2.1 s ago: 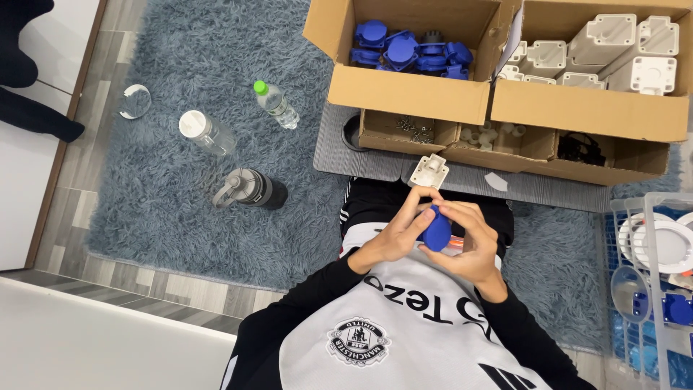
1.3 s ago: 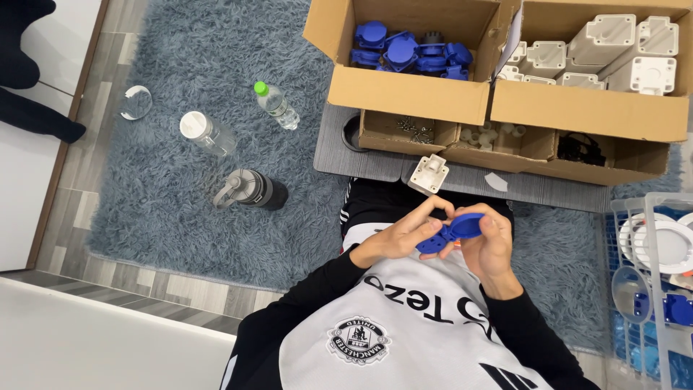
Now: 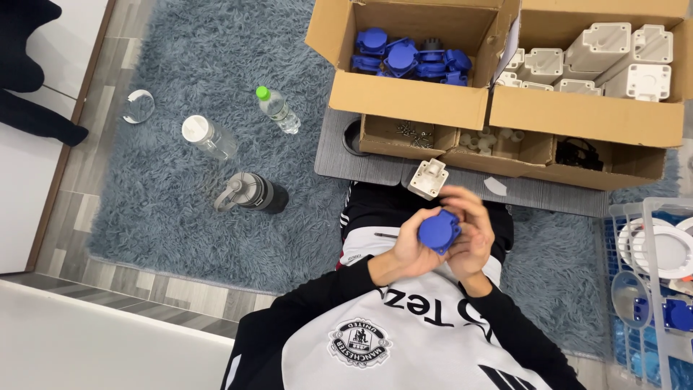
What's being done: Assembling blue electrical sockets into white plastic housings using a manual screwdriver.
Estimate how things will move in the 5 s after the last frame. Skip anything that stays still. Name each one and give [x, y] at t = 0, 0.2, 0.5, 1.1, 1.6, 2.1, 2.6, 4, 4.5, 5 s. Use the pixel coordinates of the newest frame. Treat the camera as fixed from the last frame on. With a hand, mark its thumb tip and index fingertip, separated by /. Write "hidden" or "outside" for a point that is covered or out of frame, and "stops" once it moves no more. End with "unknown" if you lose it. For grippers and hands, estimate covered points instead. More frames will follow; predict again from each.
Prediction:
blue socket with flip lid: [439, 231] [440, 232] [442, 233] [445, 238] [442, 245] [444, 239] [442, 239] [502, 255] [519, 254] [507, 240]
left hand: [438, 204]/[452, 218] [435, 209]/[458, 217] [439, 214]/[458, 216] [446, 217]/[452, 222] [450, 226]/[449, 228] [453, 216]/[459, 219] [450, 215]/[445, 224] [447, 174]/[443, 173] [432, 183]/[440, 190] [443, 203]/[446, 200]
right hand: [484, 237]/[449, 202] [484, 226]/[450, 224] [491, 216]/[472, 236] [499, 210]/[479, 237] [488, 220]/[477, 250] [484, 221]/[474, 220] [475, 215]/[470, 225] [532, 271]/[494, 235] [552, 262]/[508, 236] [539, 246]/[497, 229]

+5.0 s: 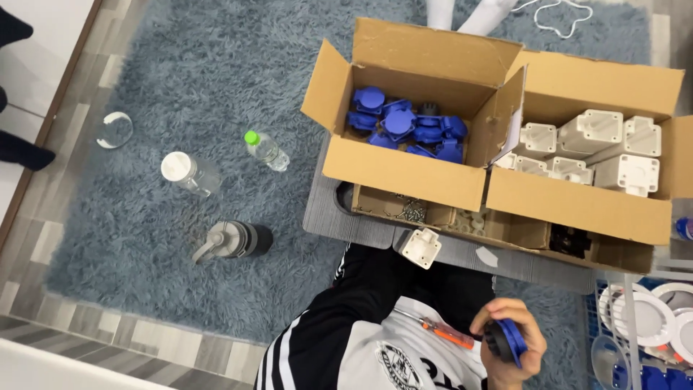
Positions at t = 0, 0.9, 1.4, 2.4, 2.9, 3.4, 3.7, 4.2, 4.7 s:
blue socket with flip lid: [506, 340] [491, 338] [485, 354] [417, 306] [421, 312] [425, 322] [422, 316] [426, 314] [424, 309]
left hand: [431, 250]/[434, 246] [437, 235]/[442, 236] [424, 230]/[422, 228] [395, 283]/[413, 275] [408, 291]/[429, 291] [412, 298]/[434, 308] [411, 308]/[436, 298] [434, 338]/[436, 305] [422, 325]/[427, 288]
right hand: [541, 359]/[494, 321] [520, 352]/[479, 315] [513, 371]/[473, 325] [404, 335]/[419, 312] [413, 335]/[425, 314] [415, 352]/[436, 313] [410, 332]/[433, 309] [431, 318]/[436, 291] [427, 332]/[437, 310]

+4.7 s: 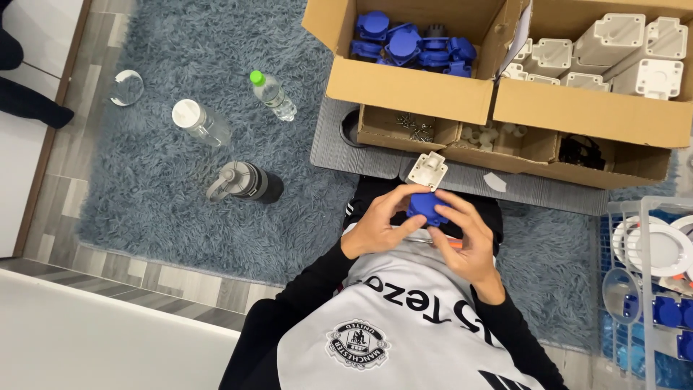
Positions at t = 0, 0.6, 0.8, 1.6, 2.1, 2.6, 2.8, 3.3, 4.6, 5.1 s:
blue socket with flip lid: [427, 209] [434, 210] [438, 203] hidden hidden [449, 50] stops
white plastic housing: [428, 171] [428, 171] [428, 171] [428, 171] [427, 184] [426, 182] [430, 180] [437, 181] stops
small gray sandpaper scrap: [495, 182] [495, 182] [495, 182] [495, 182] [493, 190] [486, 187] [484, 186] [487, 200] hidden hidden
left hand: [423, 219]/[428, 187] [426, 210]/[435, 186] [436, 214]/[438, 183] [430, 177]/[427, 154] [440, 200]/[423, 165] [436, 197]/[428, 160] [436, 195]/[432, 160] [439, 198]/[433, 163] [442, 201]/[441, 165] [442, 202]/[442, 166]
right hand: [429, 227]/[438, 203] [437, 222]/[443, 207] [442, 221]/[459, 196] [473, 209]/[482, 194] [479, 191]/[498, 185] [478, 190]/[491, 184] [477, 191]/[487, 185] [486, 199]/[485, 194] [460, 186]/[458, 185] [447, 187]/[445, 186]

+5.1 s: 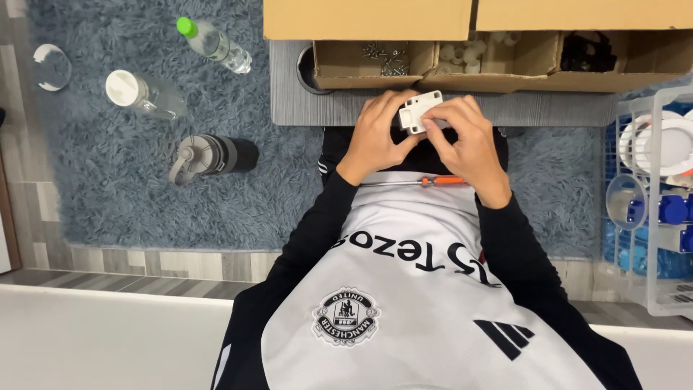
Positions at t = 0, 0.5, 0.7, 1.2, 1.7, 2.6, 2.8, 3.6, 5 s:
white plastic housing: [420, 113] [419, 113] [420, 112] [420, 110] [418, 108] [417, 119] [416, 122] [414, 121] [412, 135]
left hand: [423, 135]/[418, 92] [422, 135]/[419, 92] [422, 134]/[418, 92] [424, 134]/[418, 90] [418, 133]/[415, 89] [424, 148]/[412, 104] [429, 147]/[412, 106] [426, 148]/[408, 105] [419, 156]/[406, 106]
right hand: [426, 119]/[423, 118] [425, 117]/[422, 117] [425, 117]/[422, 116] [427, 115]/[426, 115] [423, 116]/[422, 114] [428, 107]/[429, 106] [426, 105]/[425, 105] [414, 102]/[414, 102] [448, 112]/[440, 105]

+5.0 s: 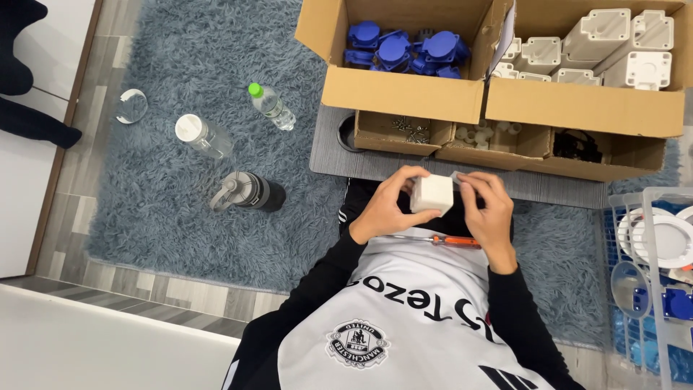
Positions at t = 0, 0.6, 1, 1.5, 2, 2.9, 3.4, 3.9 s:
left hand: [437, 214]/[429, 172] [435, 215]/[437, 174] [439, 222]/[441, 184] [428, 205]/[435, 175] [438, 222]/[438, 170] [435, 214]/[436, 174] stops
right hand: [463, 183]/[457, 176] [432, 220]/[442, 184] [444, 212]/[452, 173] [436, 220]/[445, 182] [449, 211]/[457, 174] [438, 218]/[441, 189] [442, 217]/[458, 172] [442, 214]/[445, 181]

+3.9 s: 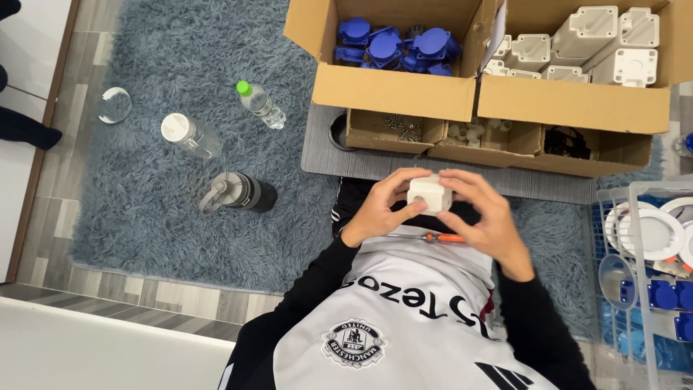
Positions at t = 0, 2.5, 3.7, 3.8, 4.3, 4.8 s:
white plastic housing: [429, 195] hidden [585, 66] stops
assembled white and blue socket: hidden hidden hidden [656, 243] [434, 176] [433, 173]
left hand: [425, 204]/[428, 170] [432, 204]/[429, 183] [428, 192]/[425, 171] [428, 192]/[428, 170] [426, 179]/[435, 157] [429, 173]/[434, 160]
right hand: [439, 212]/[441, 179] outside unknown

